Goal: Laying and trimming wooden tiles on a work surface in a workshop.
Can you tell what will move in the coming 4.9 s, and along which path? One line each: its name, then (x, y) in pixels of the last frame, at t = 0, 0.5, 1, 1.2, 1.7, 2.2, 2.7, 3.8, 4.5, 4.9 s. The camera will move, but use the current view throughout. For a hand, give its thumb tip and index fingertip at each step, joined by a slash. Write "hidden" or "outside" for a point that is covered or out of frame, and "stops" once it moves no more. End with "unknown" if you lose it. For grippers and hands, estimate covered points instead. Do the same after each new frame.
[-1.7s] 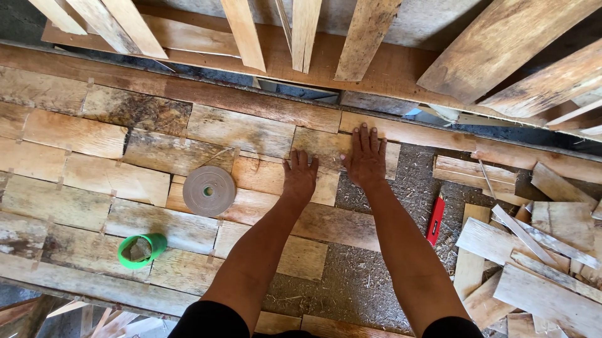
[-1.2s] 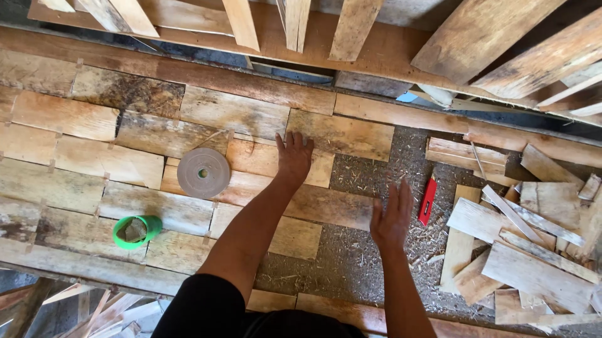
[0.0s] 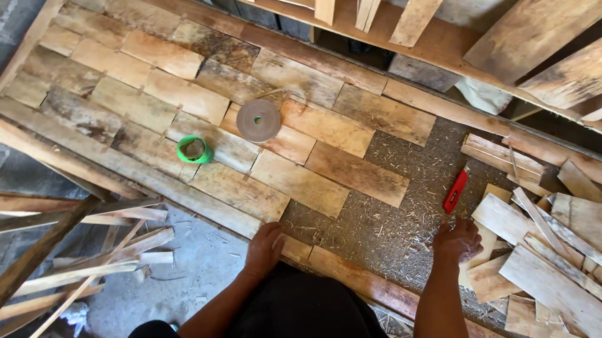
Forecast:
left hand: (283, 239)/(285, 229) (272, 240)/(268, 232) (306, 238)/(298, 214) (319, 240)/(313, 211) (317, 232)/(313, 206) (315, 235)/(311, 206) (313, 236)/(311, 206) (281, 226)/(272, 197) (280, 226)/(273, 197) (281, 229)/(272, 205)
right hand: (443, 222)/(456, 217) (442, 221)/(455, 213) (386, 232)/(394, 219) (353, 229)/(359, 212) (329, 225)/(336, 201) (326, 223)/(334, 200) (322, 225)/(327, 201) (321, 223)/(329, 198) (416, 267)/(436, 263) (499, 282)/(515, 283)

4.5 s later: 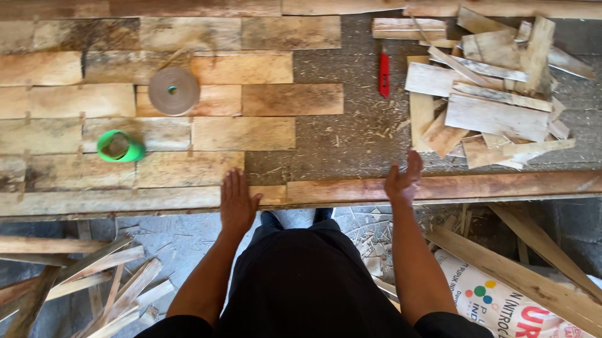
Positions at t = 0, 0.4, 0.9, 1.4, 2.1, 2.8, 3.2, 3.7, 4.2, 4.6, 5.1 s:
wide yellowish wooden tile: hidden hidden hidden hidden hidden hidden hidden hidden (528, 76) (563, 51) (432, 115)
white tile with brown streak: (431, 80) (431, 80) (431, 80) (436, 80) (427, 102) (438, 100) stops
left hand: (261, 193)/(241, 171) (264, 196)/(244, 177) (316, 191)/(303, 168) (349, 183)/(342, 153) (350, 181)/(345, 151) (351, 182)/(344, 152) (350, 182)/(344, 152) (349, 182)/(343, 151) (351, 182)/(345, 152) (349, 180)/(343, 150) (341, 170)/(341, 152)
right hand: (394, 162)/(407, 149) (462, 140)/(473, 134) (461, 119)/(468, 115) (445, 99)/(452, 68) (418, 120)/(417, 89) (455, 94)/(463, 89) (452, 96)/(449, 91) (480, 77)/(488, 78) (554, 32)/(573, 37) outside (493, 134)/(493, 131)

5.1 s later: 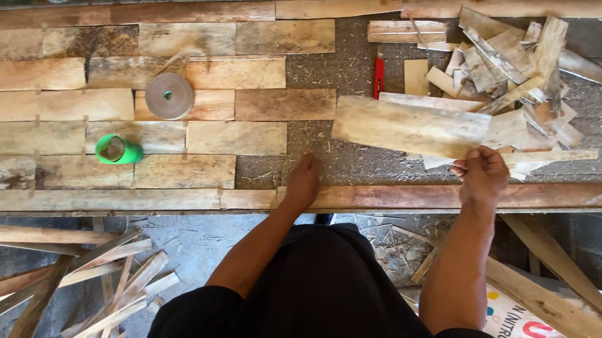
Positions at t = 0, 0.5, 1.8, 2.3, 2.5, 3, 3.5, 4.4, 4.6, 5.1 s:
wide yellowish wooden tile: (410, 127) (337, 159) (290, 164) stops
left hand: (318, 179)/(318, 161) (278, 172)/(277, 161) (240, 174)/(238, 171) (242, 174)/(240, 172) stops
right hand: (472, 149)/(473, 146) (392, 169)/(394, 168) (337, 167)/(344, 166) stops

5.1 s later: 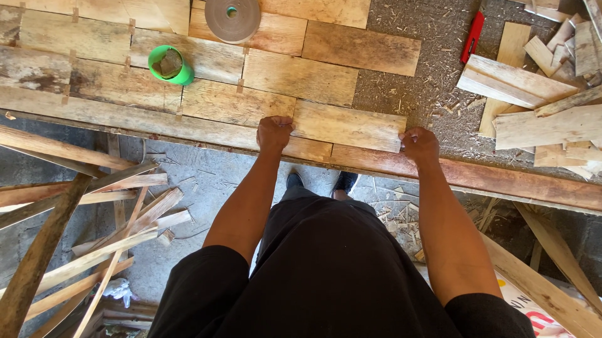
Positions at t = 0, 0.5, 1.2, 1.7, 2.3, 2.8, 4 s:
red utility knife: (472, 37) (472, 37) (472, 37) (472, 37) (472, 37) (468, 22) (358, 170)
wide yellowish wooden tile: (349, 126) (350, 126) (351, 125) (352, 125) (353, 126) (353, 128) (370, 134)
left hand: (294, 125)/(291, 122) (296, 127)/(290, 123) (301, 129)/(296, 123) (313, 129)/(310, 132) (325, 134)/(316, 120) (322, 136)/(317, 119) (345, 148)/(331, 133)
right hand: (399, 136)/(405, 139) (399, 135)/(406, 138) (400, 135)/(407, 137) (400, 136)/(406, 136) (464, 66)/(470, 58) (458, 54)/(461, 34) (354, 188)/(366, 163)

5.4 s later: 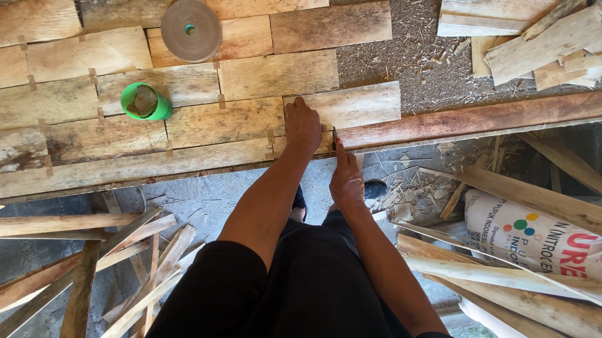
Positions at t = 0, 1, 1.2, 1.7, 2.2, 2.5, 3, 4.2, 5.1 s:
red utility knife: (336, 144) (331, 140) (332, 140) (335, 140) (406, 100) (416, 87) (445, 61) (468, 58) (422, 3)
wide yellowish wooden tile: (344, 108) (341, 105) (342, 104) (342, 103) (343, 107) (345, 105) (365, 94) (409, 48) (403, 43)
left hand: (323, 129)/(305, 119) (326, 127)/(306, 117) (325, 125)/(306, 116) (325, 125)/(305, 117) (326, 127)/(305, 116) (323, 122)/(306, 112) (333, 113)/(323, 83) (400, 82)/(391, 82) (414, 85)/(409, 35)
right hand: (339, 167)/(341, 139) (336, 161)/(334, 136) (336, 161)/(335, 136) (340, 168)/(339, 141) (403, 112)/(408, 102) (403, 100)/(409, 96) (422, 77)/(430, 70) (461, 70)/(475, 45) (416, 33)/outside

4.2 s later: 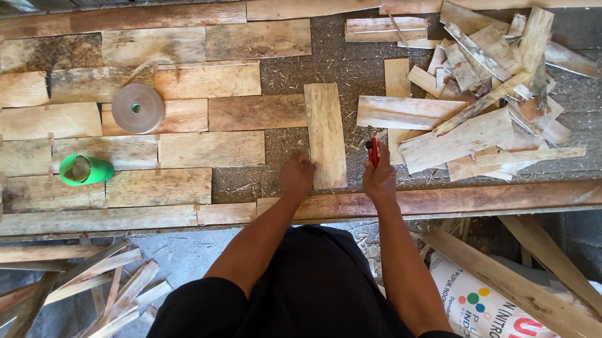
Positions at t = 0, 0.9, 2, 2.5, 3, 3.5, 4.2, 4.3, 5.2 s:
red utility knife: (374, 152) (335, 99) (333, 98) (333, 104) (333, 110) (333, 116) (335, 127) (336, 130) (337, 142)
left hand: (316, 166)/(309, 164) (330, 169)/(327, 123) stops
right hand: (368, 161)/(381, 141) (332, 123)/(338, 93) (328, 121)/(336, 91) (330, 123)/(337, 95) (333, 125)/(335, 103) (334, 132)/(336, 111) (334, 148)/(339, 123) (338, 149)/(340, 125) (339, 162)/(342, 137)

